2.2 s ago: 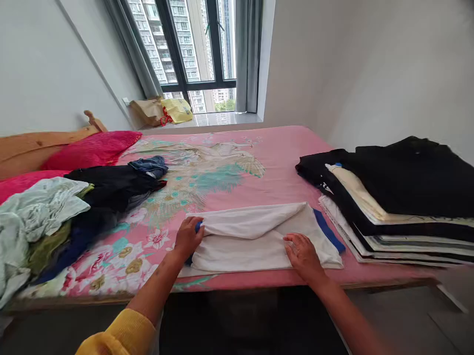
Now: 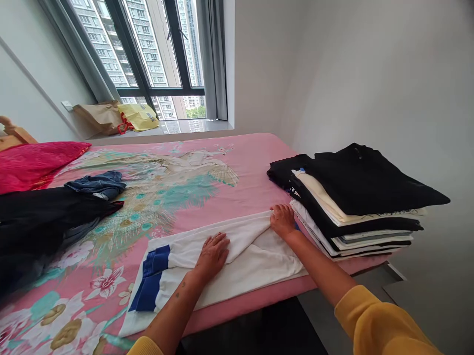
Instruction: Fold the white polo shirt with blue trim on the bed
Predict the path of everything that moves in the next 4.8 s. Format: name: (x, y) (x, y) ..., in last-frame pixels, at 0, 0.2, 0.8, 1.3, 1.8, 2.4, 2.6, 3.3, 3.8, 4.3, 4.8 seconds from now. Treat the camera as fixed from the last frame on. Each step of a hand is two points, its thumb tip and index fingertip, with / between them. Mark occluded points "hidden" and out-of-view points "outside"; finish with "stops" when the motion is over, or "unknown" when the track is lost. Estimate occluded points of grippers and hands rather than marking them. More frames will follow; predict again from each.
left hand: (225, 250)/(230, 241) (231, 244)/(237, 234) (239, 250)/(236, 233) (240, 252)/(236, 234) (214, 265)/(216, 250) (167, 255)/(159, 267) (167, 252)/(164, 261) (168, 250)/(163, 259) (152, 273)/(149, 270) (154, 289)/(146, 279) (149, 305)/(148, 286)
right hand: (273, 214)/(270, 210) (235, 233)/(231, 225) (246, 228)/(248, 214) (264, 226)/(262, 219) (267, 218)/(266, 220) (260, 224)/(261, 226) (259, 222)/(262, 225) (268, 224)/(270, 227) (277, 236)/(276, 237) (309, 272)/(289, 256) (293, 269)/(285, 258)

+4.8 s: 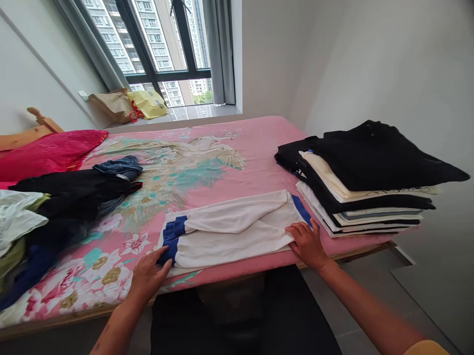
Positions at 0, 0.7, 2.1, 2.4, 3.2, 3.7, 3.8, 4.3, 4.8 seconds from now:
white polo shirt with blue trim: (236, 231) (236, 231) (238, 231) (241, 234) (237, 236) (236, 237) (236, 237) (227, 238) (229, 235)
left hand: (170, 259)/(168, 246) (179, 250)/(179, 244) (177, 256)/(182, 243) (190, 262)/(188, 245) (180, 277)/(189, 258) (180, 278)/(188, 257) (180, 278)/(188, 257) (172, 269)/(181, 252) (195, 238)/(199, 230)
right hand: (292, 239)/(286, 230) (297, 233)/(291, 227) (298, 242)/(289, 230) (233, 253)/(226, 247) (181, 230)/(178, 225) (175, 234)/(172, 228) (172, 235)/(169, 228) (177, 239)/(177, 228) (246, 206)/(244, 208)

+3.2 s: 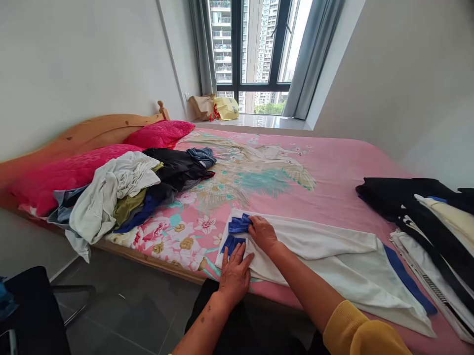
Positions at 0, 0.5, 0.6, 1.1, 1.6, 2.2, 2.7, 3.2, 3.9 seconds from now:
white polo shirt with blue trim: (315, 258) (313, 259) (315, 259) (305, 255) (300, 252) (302, 251) (302, 251) (305, 251) (308, 251)
left hand: (244, 270)/(255, 255) (244, 270)/(254, 254) (244, 271)/(255, 254) (242, 259)/(252, 247) (262, 238)/(266, 232) (303, 269)/(308, 255) (303, 270)/(308, 257) (274, 223)/(275, 224) (271, 211)/(270, 212)
right hand: (251, 225)/(247, 218) (244, 226)/(242, 219) (242, 226)/(239, 219) (251, 233)/(250, 222) (326, 229)/(321, 230) (310, 223)/(308, 221) (311, 219)/(308, 218) (311, 242)/(306, 241) (293, 259)/(287, 245)

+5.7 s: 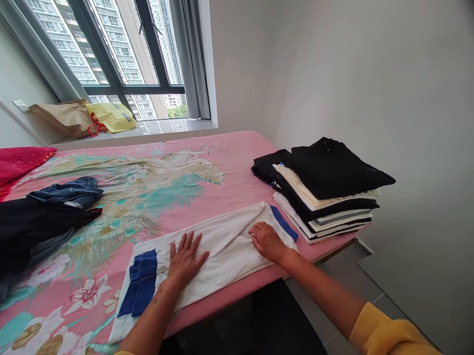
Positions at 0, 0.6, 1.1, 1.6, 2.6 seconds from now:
left hand: (205, 251)/(201, 235) (245, 253)/(250, 237) (247, 250)/(244, 232) (250, 256)/(245, 235) (99, 319)/(106, 300)
right hand: (256, 233)/(251, 231) (286, 240)/(288, 244) (264, 261)/(258, 241) (262, 260)/(263, 239) (213, 277)/(206, 261)

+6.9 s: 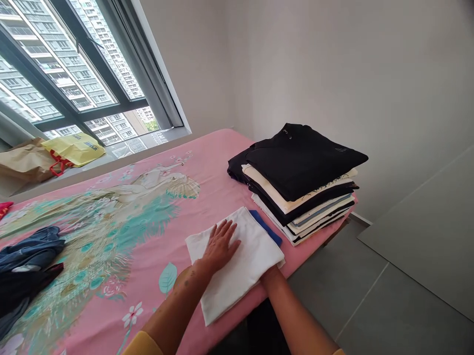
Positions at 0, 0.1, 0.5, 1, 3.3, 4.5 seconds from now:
white polo shirt with blue trim: (236, 261) (235, 262) (235, 261) (231, 264) (202, 291) (210, 322)
left hand: (235, 240)/(233, 225) (248, 246)/(243, 226) (256, 257)/(249, 230) (242, 260)/(235, 239) outside/(216, 312) outside

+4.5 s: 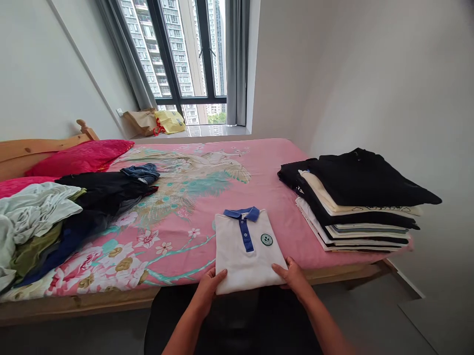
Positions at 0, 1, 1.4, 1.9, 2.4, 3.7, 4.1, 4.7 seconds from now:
white polo shirt with blue trim: (249, 251) (249, 252) (247, 251) (246, 251) (247, 250) (300, 237) (250, 241) (249, 243)
left hand: (228, 269)/(230, 268) (240, 244)/(237, 230) (242, 240)/(241, 226) (239, 241)/(234, 227) (226, 268)/(218, 250) (300, 267)/(306, 241) (233, 235)/(232, 229) (225, 257)/(223, 249)
right hand: (274, 263)/(277, 261) (260, 240)/(262, 228) (248, 240)/(248, 226) (249, 240)/(253, 226) (272, 251)/(278, 239) unknown

